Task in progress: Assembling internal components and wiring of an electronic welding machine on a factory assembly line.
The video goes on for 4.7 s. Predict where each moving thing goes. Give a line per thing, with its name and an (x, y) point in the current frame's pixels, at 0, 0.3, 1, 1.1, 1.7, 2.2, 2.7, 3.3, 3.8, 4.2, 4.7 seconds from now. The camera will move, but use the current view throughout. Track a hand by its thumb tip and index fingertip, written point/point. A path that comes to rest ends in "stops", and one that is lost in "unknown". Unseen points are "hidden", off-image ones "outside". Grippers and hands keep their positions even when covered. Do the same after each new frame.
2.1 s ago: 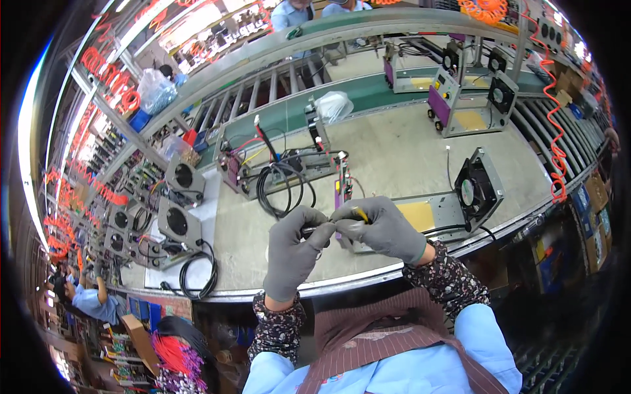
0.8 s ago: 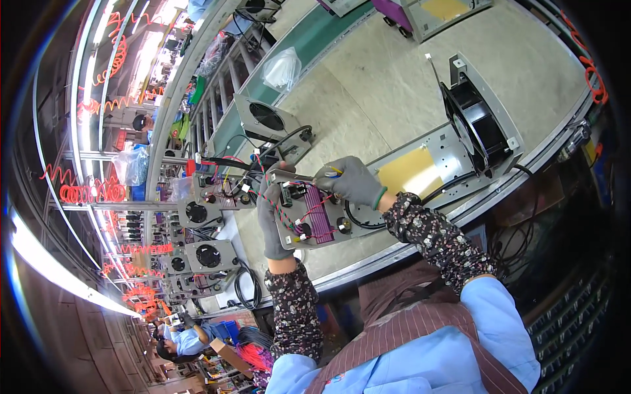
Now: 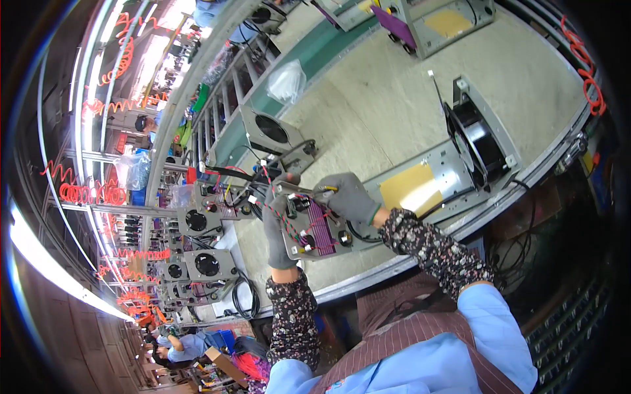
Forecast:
black cable with colored wire ends: (357, 235) (353, 236) (354, 241) (356, 240) (358, 237) (358, 237) (357, 237) (356, 237) (352, 238) (360, 230) (357, 213)
left hand: (282, 197)/(287, 176) (284, 196)/(292, 177) (282, 193)/(289, 177) (282, 193)/(289, 176) (282, 195)/(289, 177) (282, 195)/(289, 176) (283, 196)/(290, 177) (283, 191)/(293, 174) (296, 243)/(291, 234) (378, 238)/(368, 223) (364, 213)/(360, 212)
right hand: (317, 197)/(317, 195) (336, 187)/(332, 179) (338, 195)/(332, 196) (333, 206)/(331, 203) (324, 201)/(323, 196) (324, 202)/(322, 196) (322, 202)/(322, 196) (325, 199)/(326, 193) (341, 177)/(336, 167) (454, 198)/(447, 186) (438, 174)/(442, 171)

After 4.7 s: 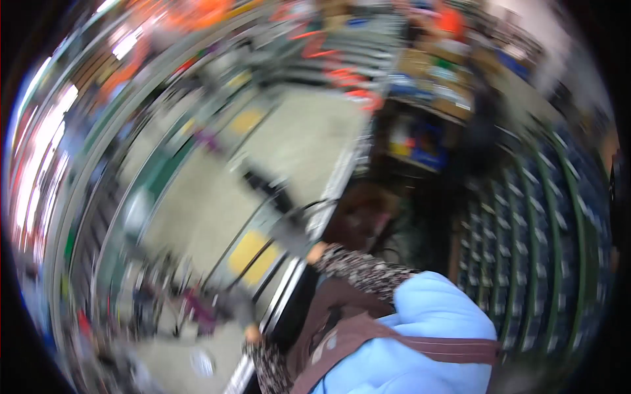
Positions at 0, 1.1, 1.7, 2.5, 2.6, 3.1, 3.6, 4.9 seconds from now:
welder chassis with purple panel and fan: (251, 257) (256, 245) stops
green circuit board with capacitors: hidden hidden hidden hidden hidden hidden (601, 205) (290, 271)
green circuit board with capacitors: hidden hidden hidden (589, 195) (589, 195) (590, 196) (602, 197) (284, 251)
left hand: (236, 291)/(234, 292) (301, 272)/(288, 260) (291, 274)/(277, 262) (312, 243)/(297, 233) (311, 244)/(296, 234) (308, 247)/(290, 236) (310, 245)/(299, 232) (281, 298)/(211, 279)
right hand: (276, 234)/(278, 230) (583, 178)/(591, 190) (571, 154)/(578, 161) (582, 181)/(592, 203) (582, 185)/(592, 206) (583, 185)/(594, 204) (594, 228)/(602, 214) (323, 263)/(315, 239)

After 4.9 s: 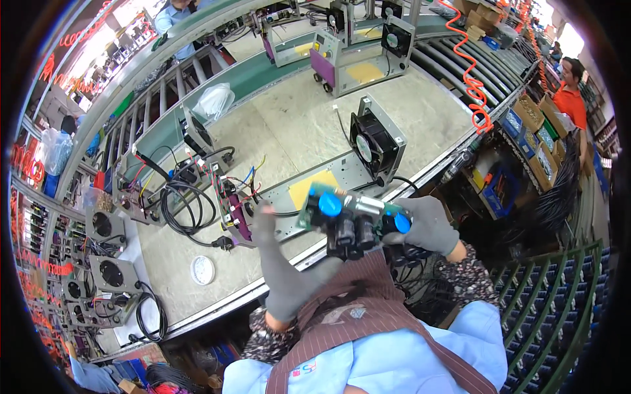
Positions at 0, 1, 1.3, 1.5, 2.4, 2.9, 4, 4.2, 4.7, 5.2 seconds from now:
green circuit board with capacitors: (350, 231) (349, 278) (319, 277) (315, 280) (335, 266) (319, 208) (317, 196) (318, 196) (316, 201) (323, 191)
green circuit board with capacitors: (355, 209) (369, 266) (441, 210) (445, 125) hidden hidden hidden hidden hidden (415, 132)
left hand: (339, 256)/(280, 203) (357, 302)/(346, 273) (318, 299)/(314, 264) (314, 297)/(305, 265) (343, 253)/(334, 219) (284, 204)/(276, 196) (299, 210)/(292, 193) (300, 211)/(292, 192) (299, 213)/(292, 194) (340, 202)/(319, 164)
right hand: (386, 240)/(390, 213) (373, 278)/(366, 260) (444, 215)/(434, 189) (445, 113)/(443, 109) (363, 267)/(317, 238) (338, 219)/(326, 189) (334, 206)/(321, 176) (333, 205)/(320, 175) (336, 210)/(321, 178) (337, 176)/(337, 175)

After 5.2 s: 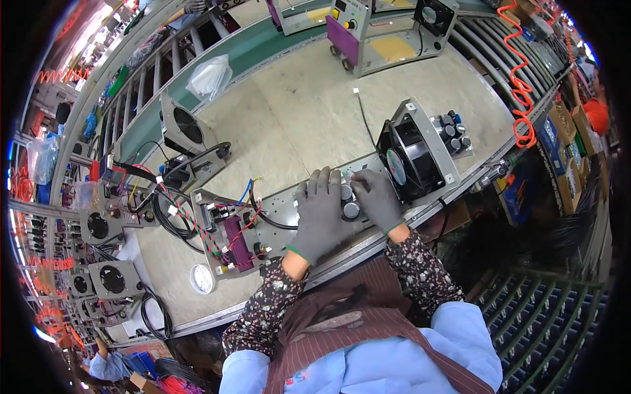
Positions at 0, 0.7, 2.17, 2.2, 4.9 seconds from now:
green circuit board with capacitors: (337, 200) (339, 196) (336, 204) (337, 204) (315, 220)
pneumatic screwdriver with orange coiled hose: (491, 175) (491, 175) (491, 175) (491, 175) (541, 166)
left hand: (356, 217)/(333, 169) (355, 217)/(337, 177) (354, 214)/(350, 176) (355, 213)/(351, 176) (232, 278)/(197, 270)
right hand: (355, 181)/(355, 178) (348, 179)/(351, 176) (370, 219)/(365, 213) (371, 219)/(364, 213) (551, 176)/(541, 160)

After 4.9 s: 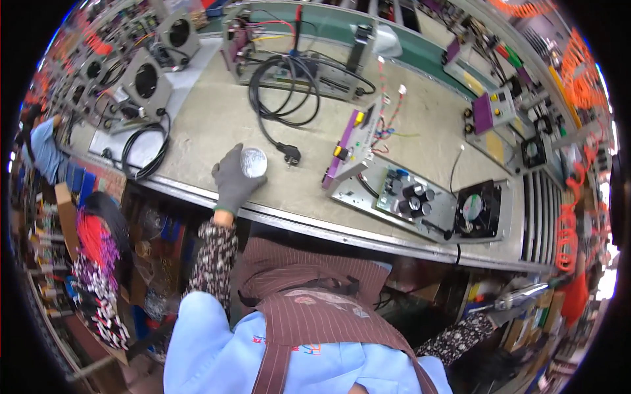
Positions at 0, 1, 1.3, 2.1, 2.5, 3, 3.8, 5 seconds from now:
small round white dish of screws: (252, 163) (372, 233) stops
pneumatic screwdriver with orange coiled hose: (523, 295) (444, 254) (441, 247) (434, 250) (469, 254) (495, 224) (489, 241) (453, 248)
left hand: (269, 179)/(246, 144) (375, 255)/(375, 215) (375, 255)/(375, 216) (375, 256)/(375, 215) (374, 256)/(374, 216) stops
right hand: (531, 297)/(530, 285) (396, 243)/(405, 228) (396, 233)/(407, 220) (392, 236)/(402, 225) (428, 234)/(441, 223) (459, 208)/(471, 198) (451, 217)/(466, 210) (404, 229)/(417, 215)

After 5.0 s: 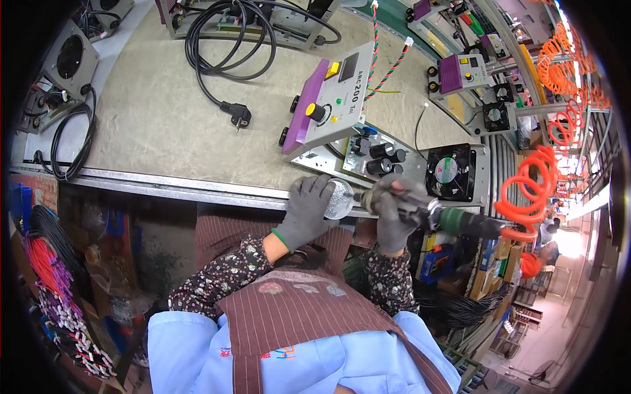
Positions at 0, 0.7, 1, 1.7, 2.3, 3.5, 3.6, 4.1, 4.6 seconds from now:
small round white dish of screws: (337, 199) (338, 199) (338, 199) (338, 198) (338, 199) (338, 202) (338, 202) (338, 200) (316, 191)
pneumatic screwdriver with orange coiled hose: (434, 215) (433, 154) (442, 202) (403, 232) (445, 205) (450, 96) (447, 92) (438, 90) (435, 81)
right hand: (380, 197)/(395, 182) (377, 142)/(392, 130) (383, 177)/(399, 166) (351, 212)/(364, 199) (391, 183)/(406, 172) (398, 86)/(412, 79) (396, 86)/(409, 79) (391, 83)/(404, 78) (398, 76)/(403, 74)

